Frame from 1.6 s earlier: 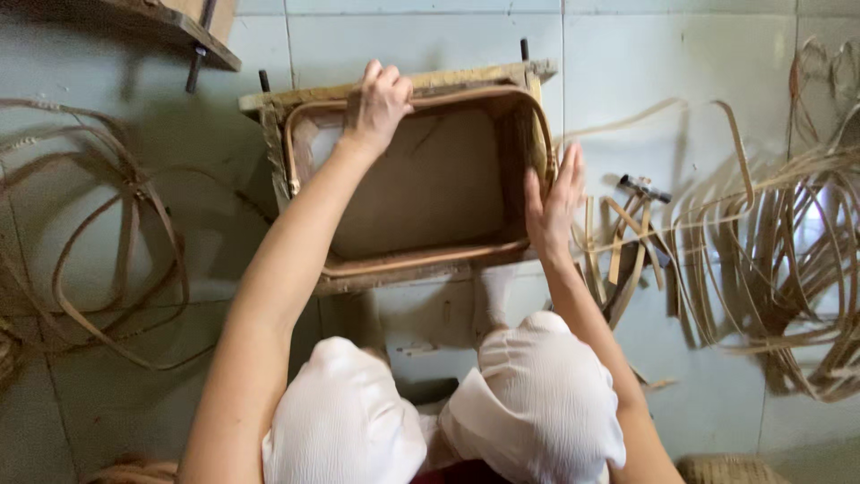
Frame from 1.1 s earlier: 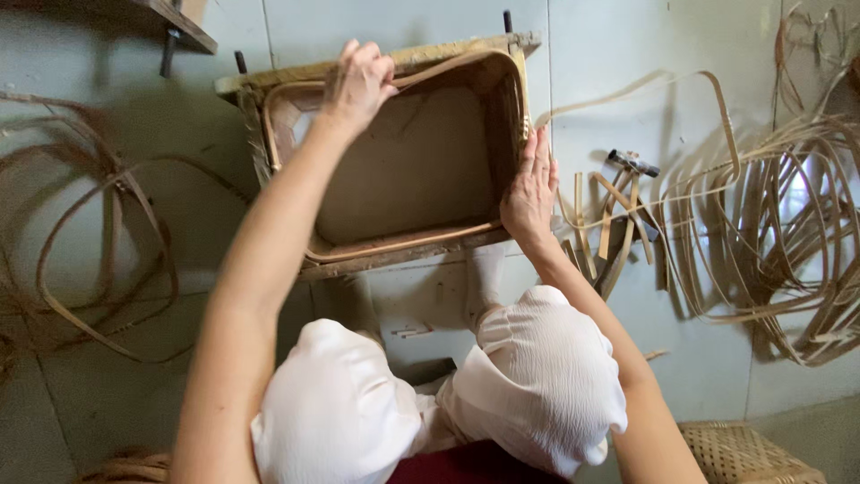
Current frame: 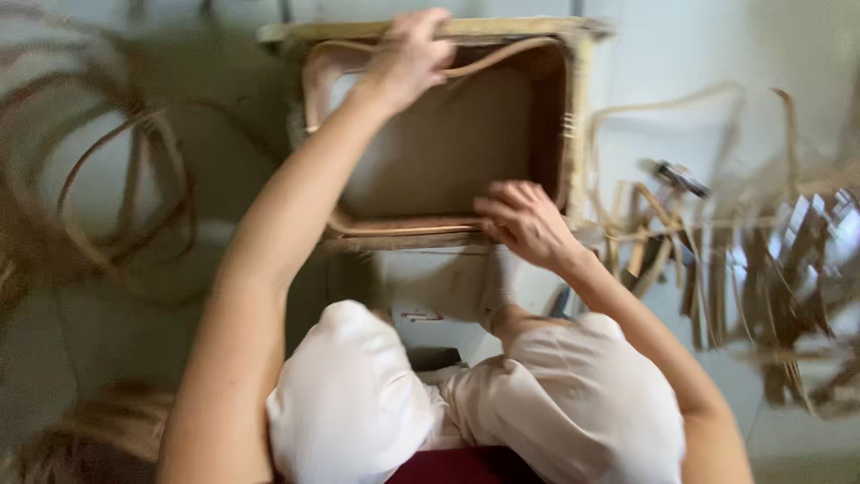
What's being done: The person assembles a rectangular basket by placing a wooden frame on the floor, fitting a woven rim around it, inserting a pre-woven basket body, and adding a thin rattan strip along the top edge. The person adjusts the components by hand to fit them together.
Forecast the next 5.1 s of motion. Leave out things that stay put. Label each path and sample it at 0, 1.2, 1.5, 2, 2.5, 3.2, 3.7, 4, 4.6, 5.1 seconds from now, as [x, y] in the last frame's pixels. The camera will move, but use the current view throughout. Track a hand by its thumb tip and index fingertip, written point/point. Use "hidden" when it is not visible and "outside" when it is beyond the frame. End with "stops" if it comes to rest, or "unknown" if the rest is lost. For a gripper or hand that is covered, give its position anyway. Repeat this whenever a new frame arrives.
rectangular wooden mold frame: [437, 134] [437, 134] [437, 134] [437, 134] [437, 134] [437, 134] [437, 134] [437, 134] [453, 134] [485, 93]
rattan rim hoop: [437, 134] [449, 131] [446, 118] [440, 122] [449, 133] [447, 135] [454, 134] [455, 131] [444, 143] [457, 200]
left hand: [443, 74]/[444, 50] [490, 57]/[477, 19] [473, 213]/[469, 200] [470, 219]/[467, 217] [467, 121]/[474, 102] [475, 51]/[469, 45] [481, 36]/[478, 8] [363, 32]/[350, 1] [314, 131]/[320, 114] [300, 134]/[300, 126]
right hand: [486, 226]/[480, 204] [446, 226]/[451, 215] [569, 210]/[562, 203] [560, 229]/[562, 215] [541, 127]/[532, 120] [589, 58]/[590, 22] [598, 65]/[598, 21] [581, 62]/[589, 18] [577, 129]/[593, 110] [651, 166]/[665, 140]

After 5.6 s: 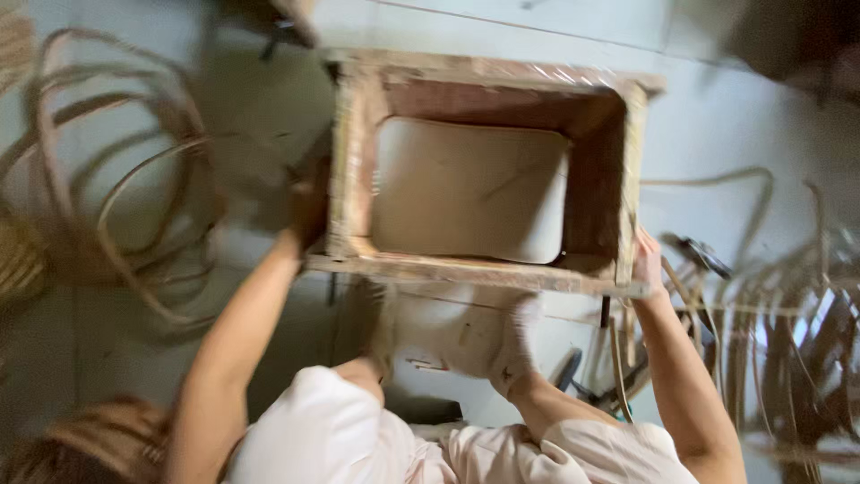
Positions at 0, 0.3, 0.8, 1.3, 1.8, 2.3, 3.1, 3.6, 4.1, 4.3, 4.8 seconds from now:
rattan rim hoop: [208, 229] [208, 229] [255, 131] [503, 155] [491, 138] [492, 150] [484, 151] [483, 158] [485, 161] [488, 159] [474, 160]
left hand: [322, 190]/[304, 169] [310, 249]/[288, 222] [362, 225]/[369, 218] [402, 239]/[396, 234] [402, 272]/[387, 240] [401, 272]/[384, 246] [402, 271]/[384, 243] [401, 274]/[384, 245] [366, 116]/[349, 110] [369, 113]/[347, 109] [472, 92]/[472, 95]
right hand: [614, 240]/[616, 221] [631, 220]/[630, 210] [567, 182]/[564, 129] [610, 223]/[615, 201] [596, 213]/[621, 174] [584, 255]/[622, 206] [573, 286]/[567, 257] [507, 62]/[493, 45] [501, 103]/[486, 83] [497, 108]/[485, 91] [492, 100]/[490, 91]

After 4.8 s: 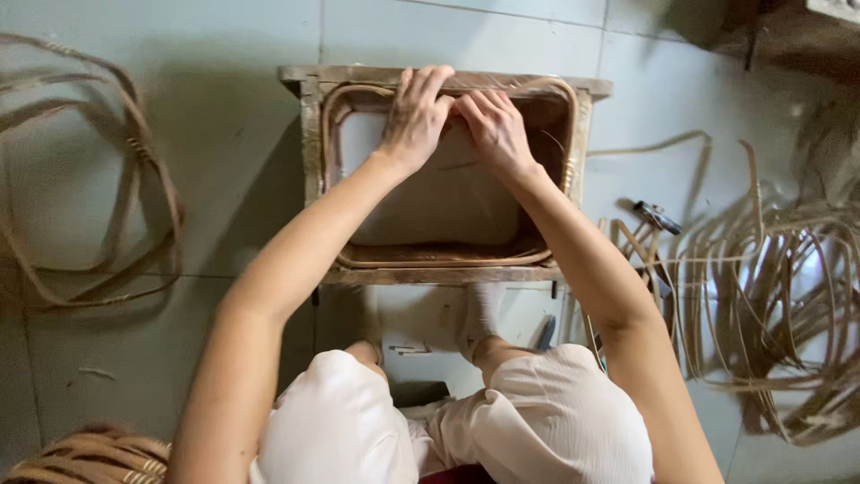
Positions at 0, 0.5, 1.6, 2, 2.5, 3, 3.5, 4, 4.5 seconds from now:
rattan rim hoop: [447, 175] [452, 174] [448, 177] [447, 177] [459, 180] [462, 183] [458, 187] [465, 185] [451, 191]
left hand: [442, 107]/[442, 110] [458, 122]/[445, 119] [447, 137]/[440, 130] [448, 125]/[441, 117] [482, 124]/[468, 54] [489, 130]/[463, 65] [490, 127]/[470, 76] [466, 201]/[470, 141] [454, 204]/[469, 154]
right hand: [463, 117]/[460, 107] [561, 226]/[532, 197] [580, 152]/[575, 94] [561, 140]/[578, 141] [538, 288]/[535, 254] [420, 281]/[422, 263] [411, 276]/[409, 265] [469, 297]/[460, 257] [507, 246]/[513, 209]

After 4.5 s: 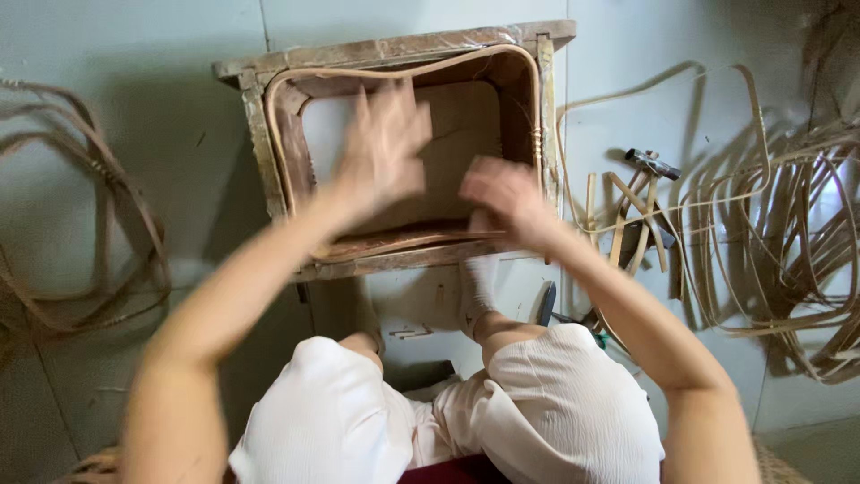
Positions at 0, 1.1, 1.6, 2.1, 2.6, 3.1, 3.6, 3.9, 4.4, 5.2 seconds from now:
woven bamboo basket body: hidden outside outside outside [377, 207] [415, 151] [420, 140] [421, 140] [401, 79] [386, 150]
left hand: [419, 183]/[424, 128] outside outside outside [201, 233]/[204, 226] [412, 202]/[421, 178] [403, 115]/[424, 91] [416, 112]/[421, 104] [170, 159]/[122, 95] [232, 183]/[231, 134]
right hand: [478, 218]/[476, 179] [562, 110]/[578, 60] unknown

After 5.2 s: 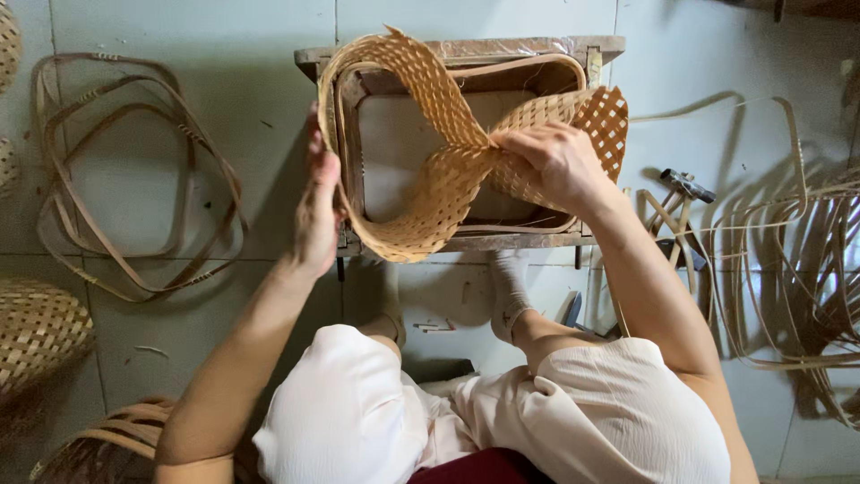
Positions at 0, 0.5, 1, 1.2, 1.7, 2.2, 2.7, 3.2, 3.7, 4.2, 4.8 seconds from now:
woven bamboo basket body: [470, 148] [472, 140] [466, 141] [467, 137] [465, 135] [458, 135] [446, 140] [446, 146] [460, 145] [463, 146] [468, 139]
left hand: [322, 165]/[319, 120] [351, 143]/[348, 135] [377, 121]/[352, 130] [405, 123]/[364, 104] [433, 160]/[435, 128] [436, 145]/[437, 137] [438, 147]/[440, 148] [460, 185]/[457, 154] [357, 84]/[340, 31] [348, 84]/[336, 46] [377, 243]/[353, 214]
right hand: [498, 159]/[490, 142] [487, 135]/[475, 130] [462, 143]/[462, 144] [457, 149]/[455, 146] [462, 144]/[454, 135] [563, 149]/[583, 114] [557, 154]/[555, 120] [549, 144]/[558, 122] [435, 114]/[440, 111] [453, 109]/[437, 103] [541, 143]/[537, 127]

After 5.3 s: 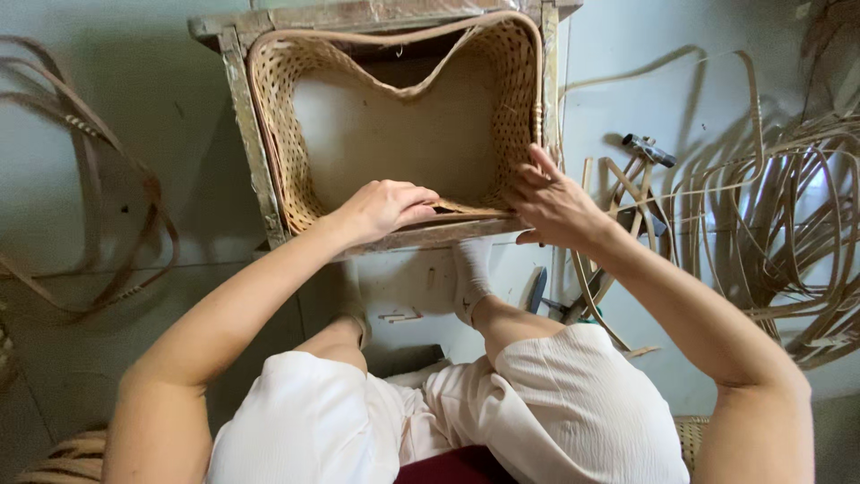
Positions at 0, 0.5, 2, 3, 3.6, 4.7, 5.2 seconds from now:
woven bamboo basket body: [396, 129] [394, 121] [413, 146] [403, 137] [401, 138] [403, 143] [397, 123]
left hand: [430, 213]/[433, 196] [420, 195]/[425, 192] [430, 80]/outside [430, 72]/outside [418, 42]/outside [419, 62]/[402, 6] [438, 152]/[449, 91]
right hand: [517, 244]/[506, 185] [515, 224]/[531, 213] [371, 186]/[356, 173] [428, 37]/[417, 14] [415, 36]/[425, 23] [397, 91]/[386, 83] [443, 162]/[444, 140]

